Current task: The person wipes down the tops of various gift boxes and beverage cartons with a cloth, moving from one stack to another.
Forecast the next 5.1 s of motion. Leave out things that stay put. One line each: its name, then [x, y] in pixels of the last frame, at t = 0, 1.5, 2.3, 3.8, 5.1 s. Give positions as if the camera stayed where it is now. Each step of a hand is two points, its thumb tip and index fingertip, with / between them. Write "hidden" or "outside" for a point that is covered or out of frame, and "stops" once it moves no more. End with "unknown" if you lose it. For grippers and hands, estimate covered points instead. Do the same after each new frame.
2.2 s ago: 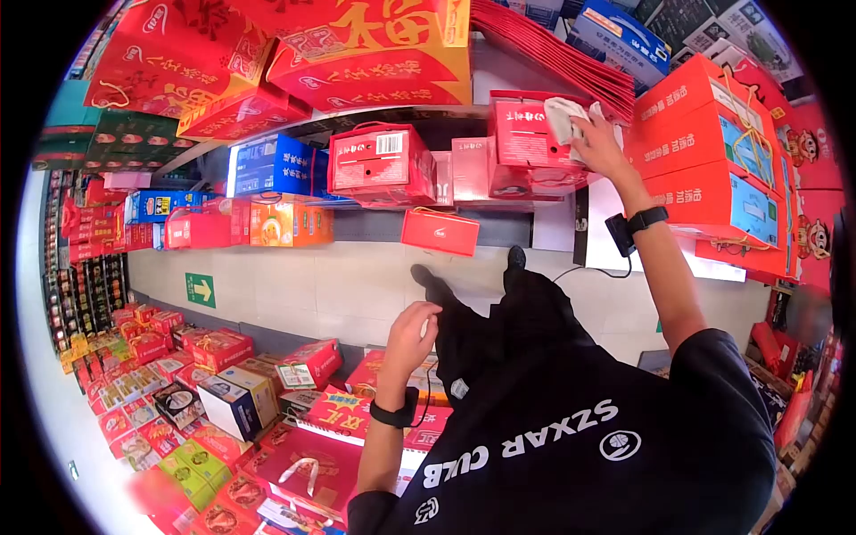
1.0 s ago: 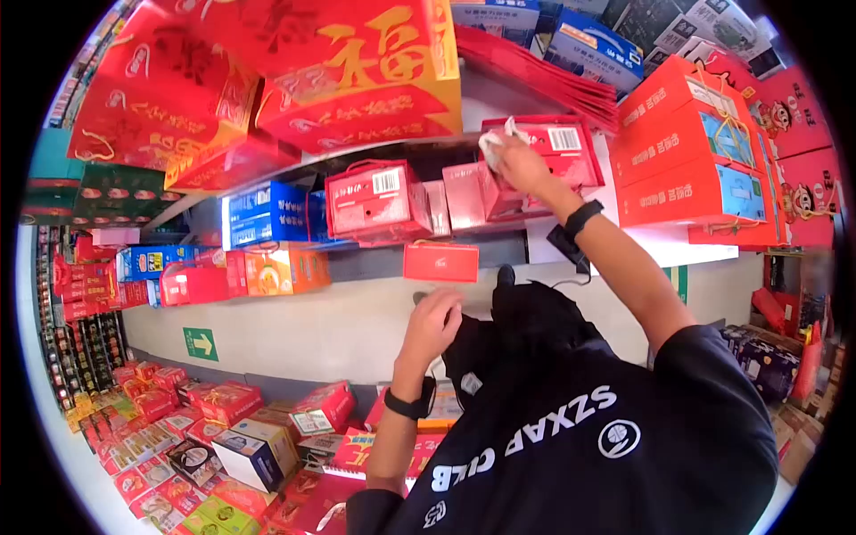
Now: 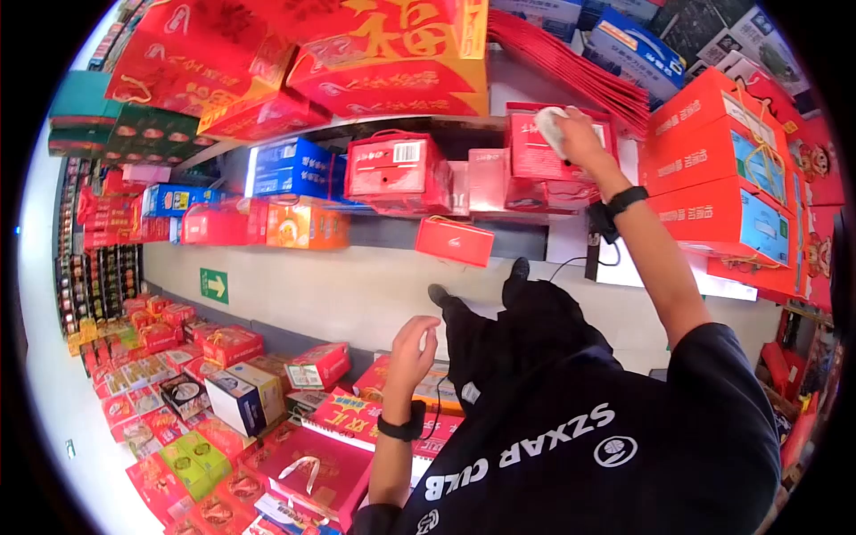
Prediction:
white wiping cloth: [551, 128] [575, 129] [493, 130] [347, 165] [348, 172]
left hand: [435, 329]/[439, 322] [394, 321]/[397, 314] [315, 288]/[317, 283] [236, 248]/[239, 243] [236, 263]/[238, 257]
right hand: [565, 133]/[555, 118] [589, 134]/[577, 119] [515, 143]/[498, 118] [335, 186]/[346, 166] [341, 191]/[347, 173]

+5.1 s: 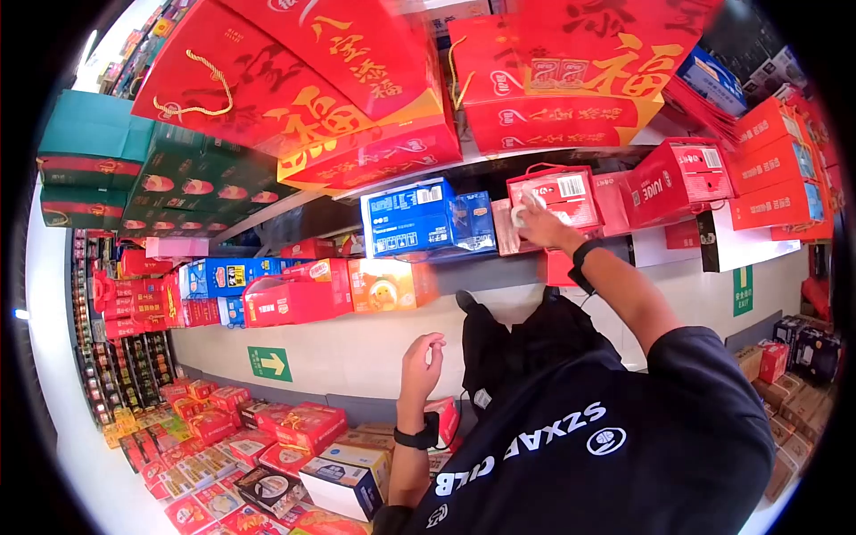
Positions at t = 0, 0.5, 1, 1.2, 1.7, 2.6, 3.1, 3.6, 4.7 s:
white wiping cloth: [523, 213] [565, 202] [535, 204] [555, 190] [523, 192] [660, 217] [735, 165] [685, 161] [656, 165]
left hand: [438, 345]/[440, 337] [405, 319]/[408, 313] [421, 307]/[425, 299] [440, 318]/[443, 309] [464, 363]/[463, 355] [472, 389]/[474, 381] [553, 346]/[554, 339] [604, 318]/[605, 309] [464, 337]/[466, 331]
right hand: [521, 235]/[518, 214] [559, 225]/[566, 199] [534, 224]/[529, 199] [560, 208]/[552, 184] [520, 221]/[514, 196] [670, 231]/[672, 211] [740, 176]/[739, 157] [689, 184]/[681, 164] [669, 178]/[669, 166]

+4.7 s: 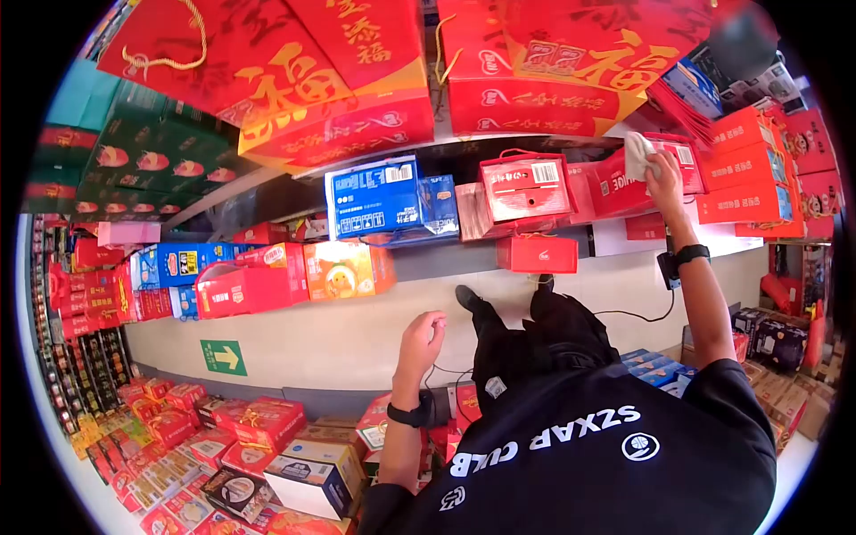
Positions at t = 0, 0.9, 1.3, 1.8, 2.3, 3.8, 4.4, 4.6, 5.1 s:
white wiping cloth: [638, 155] [497, 195] [547, 185] [543, 172] [489, 180] [369, 207] [386, 196] [383, 193] [347, 205]
left hand: [441, 322]/[443, 316] [445, 355]/[445, 344] [506, 340]/[506, 327] [499, 339]/[497, 327] [402, 333]/[401, 318] [290, 394]/[290, 390] [252, 382]/[251, 373] [241, 379]/[240, 371] [214, 373]/[212, 363]
right hand: [649, 169]/[650, 158] [499, 230]/[500, 200] [550, 221]/[550, 198] [537, 197]/[542, 174] [494, 203]/[490, 182] [384, 215]/[383, 183] [376, 210]/[384, 177] [346, 223]/[369, 190] [309, 224]/[328, 199]

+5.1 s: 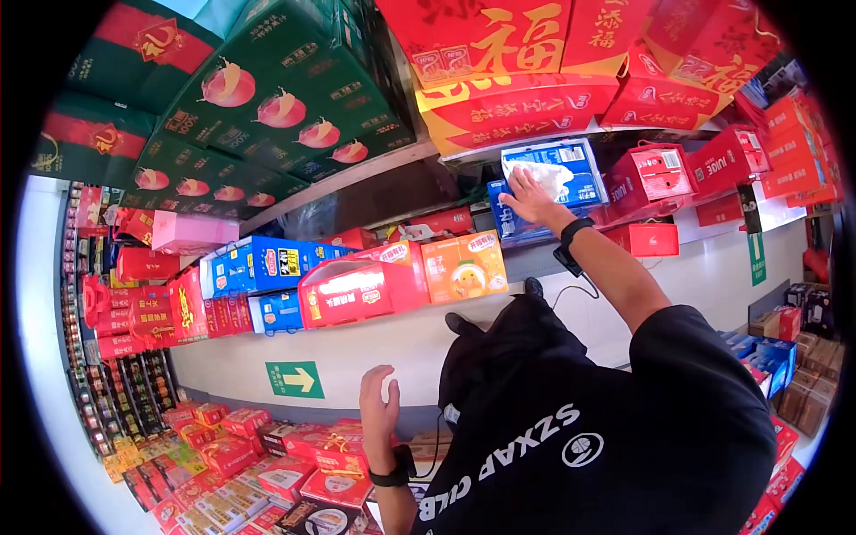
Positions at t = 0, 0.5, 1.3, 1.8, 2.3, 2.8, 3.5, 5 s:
white wiping cloth: [542, 179] [558, 169] [527, 190] [531, 179] [550, 180] [522, 187] [543, 175] [396, 303]
left hand: [392, 384]/[389, 370] [434, 358]/[426, 329] [396, 374]/[380, 338] [387, 368]/[359, 326] unknown
right hand: [500, 198]/[511, 175] [561, 173]/[561, 152] [513, 195]/[518, 184] [513, 176]/[522, 164] [547, 189]/[561, 169] [512, 200]/[515, 187] [559, 170]/[560, 160] [403, 302]/[393, 284]

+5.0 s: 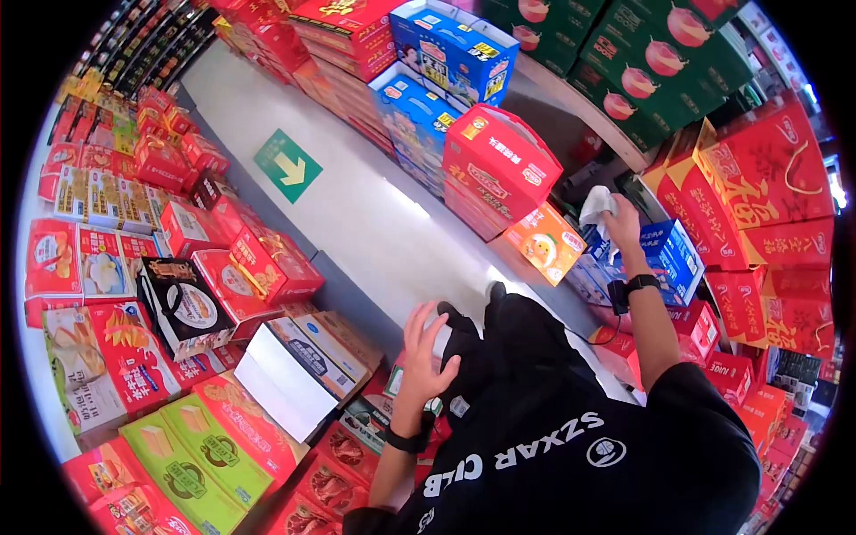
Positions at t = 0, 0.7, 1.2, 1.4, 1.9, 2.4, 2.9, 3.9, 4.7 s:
white wiping cloth: [597, 206] [528, 157] [532, 153] [533, 153] [518, 149] [493, 125] [539, 154] [487, 118] [527, 150]
left hand: [459, 355]/[446, 316] [414, 237]/[398, 203] [448, 159]/[448, 135] [441, 134]/[447, 113] [368, 80]/[383, 67] [379, 76]/[387, 73] [419, 91]/[423, 90] [385, 62]/[389, 61] [417, 75]/[421, 76]
right hand: [606, 211]/[613, 195] [536, 160]/[539, 141] [530, 163]/[529, 146] [525, 163]/[529, 146] [482, 138]/[509, 138] [467, 123]/[485, 117] [523, 153]/[542, 150] [462, 124]/[478, 113] [513, 150]/[534, 147]

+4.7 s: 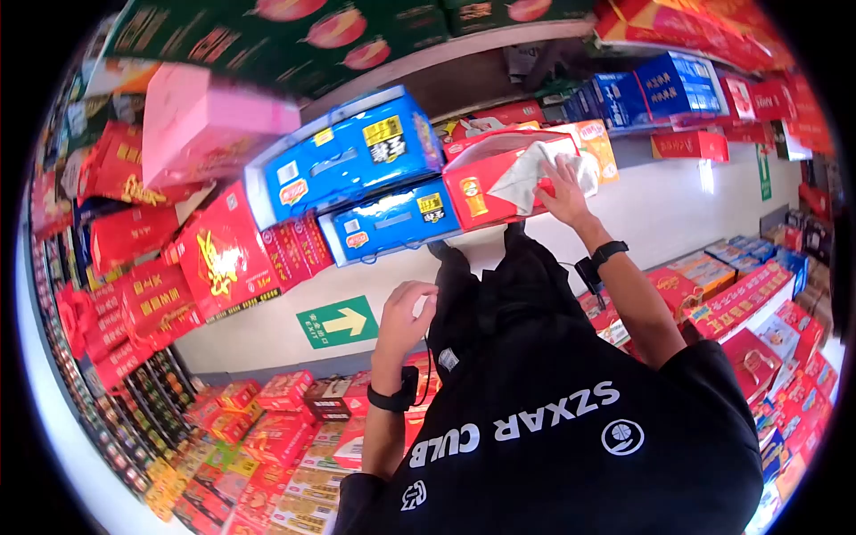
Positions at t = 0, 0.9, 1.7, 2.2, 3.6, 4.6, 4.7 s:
white wiping cloth: [544, 174] [507, 169] [545, 167] [541, 165] [544, 164] [516, 180] [521, 180]
left hand: [430, 297]/[433, 291] [409, 313]/[411, 309] [481, 325]/[484, 320] [456, 319]/[448, 329] [453, 291]/[447, 287] [438, 318]/[419, 267] [451, 316]/[432, 267]
right hand: [536, 190]/[544, 161] [502, 181]/[499, 159] [555, 183]/[557, 161] [549, 179]/[553, 157] [553, 185]/[555, 159] [519, 191]/[512, 170] [529, 191]/[523, 170]

